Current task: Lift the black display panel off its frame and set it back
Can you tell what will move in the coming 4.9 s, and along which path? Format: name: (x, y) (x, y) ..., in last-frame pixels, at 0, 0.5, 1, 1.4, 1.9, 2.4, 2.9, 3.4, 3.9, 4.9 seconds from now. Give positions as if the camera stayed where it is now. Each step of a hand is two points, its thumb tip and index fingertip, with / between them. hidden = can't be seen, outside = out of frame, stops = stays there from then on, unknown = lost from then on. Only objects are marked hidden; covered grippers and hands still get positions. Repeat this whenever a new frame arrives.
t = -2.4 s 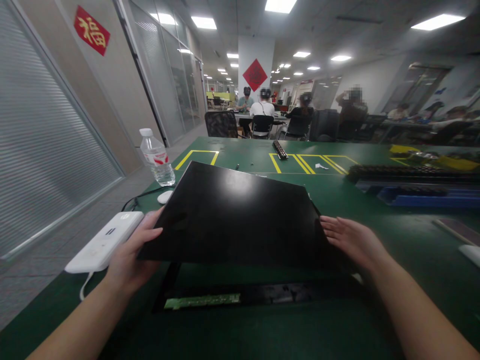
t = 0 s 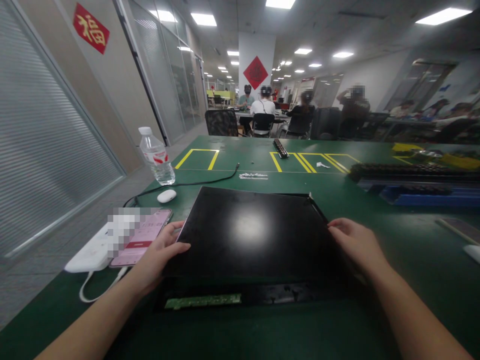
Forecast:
left hand: (197, 246)/(191, 225) (197, 248)/(193, 224) (199, 239)/(194, 218) (195, 234)/(195, 217) (193, 240)/(194, 226) (187, 238)/(195, 233) (190, 238)/(197, 235) (189, 240)/(197, 234) (198, 277)/(210, 242) (189, 289)/(216, 257)

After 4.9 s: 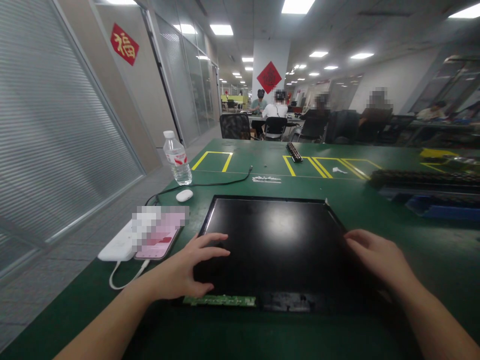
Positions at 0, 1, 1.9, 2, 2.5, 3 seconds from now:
left hand: (205, 287)/(231, 258) (200, 242)/(210, 227) (206, 236)/(207, 221) (206, 237)/(206, 222) (213, 238)/(207, 220) (213, 236)/(211, 216)

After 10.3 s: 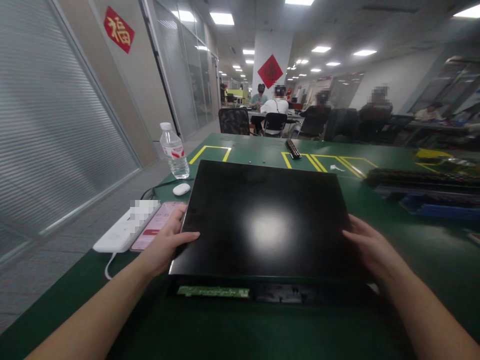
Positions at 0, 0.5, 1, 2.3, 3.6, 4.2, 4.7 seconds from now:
black display panel: (268, 217) (275, 225) (275, 227) (274, 228) (275, 228) (275, 229) (271, 227)
left hand: (205, 231)/(198, 207) (213, 238)/(207, 215) (212, 240)/(206, 218) (212, 242)/(207, 221) (213, 243)/(209, 220) (213, 244)/(209, 220) (213, 240)/(210, 218)
right hand: (339, 230)/(339, 215) (339, 231)/(344, 220) (338, 232)/(343, 221) (337, 233)/(341, 223) stops

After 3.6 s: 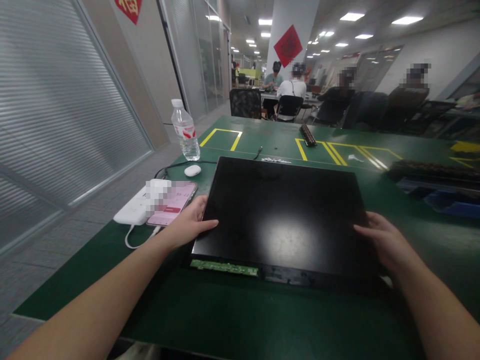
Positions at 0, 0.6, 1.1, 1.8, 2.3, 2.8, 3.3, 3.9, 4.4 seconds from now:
black display panel: (286, 214) (285, 214) (282, 213) (273, 216) (271, 217) (272, 217) (273, 217) (269, 216) (273, 217)
left hand: (223, 223)/(219, 201) (224, 224)/(219, 201) (223, 220)/(220, 199) (217, 212)/(215, 197) (215, 204)/(215, 199) (218, 208)/(216, 198) stops
right hand: (350, 224)/(356, 215) (351, 225)/(357, 215) (350, 224)/(358, 216) (347, 223)/(349, 221) (351, 221)/(347, 218) (349, 222)/(347, 220) stops

